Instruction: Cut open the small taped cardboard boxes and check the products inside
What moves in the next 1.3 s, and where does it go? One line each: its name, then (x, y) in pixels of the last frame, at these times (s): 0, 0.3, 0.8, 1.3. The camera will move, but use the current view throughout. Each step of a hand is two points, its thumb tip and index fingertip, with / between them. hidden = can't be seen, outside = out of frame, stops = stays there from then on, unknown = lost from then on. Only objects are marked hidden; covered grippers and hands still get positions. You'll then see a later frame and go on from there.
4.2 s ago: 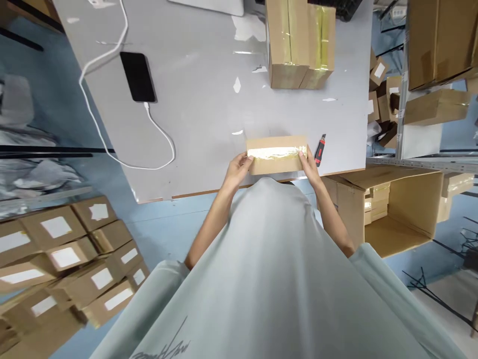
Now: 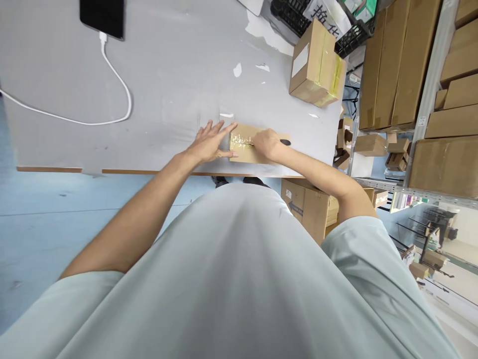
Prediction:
small taped cardboard box: (254, 145) (260, 145) (268, 146) (271, 144)
left hand: (242, 155)/(233, 123) (243, 150)/(231, 125) (257, 137)/(233, 120) (260, 135)/(236, 123)

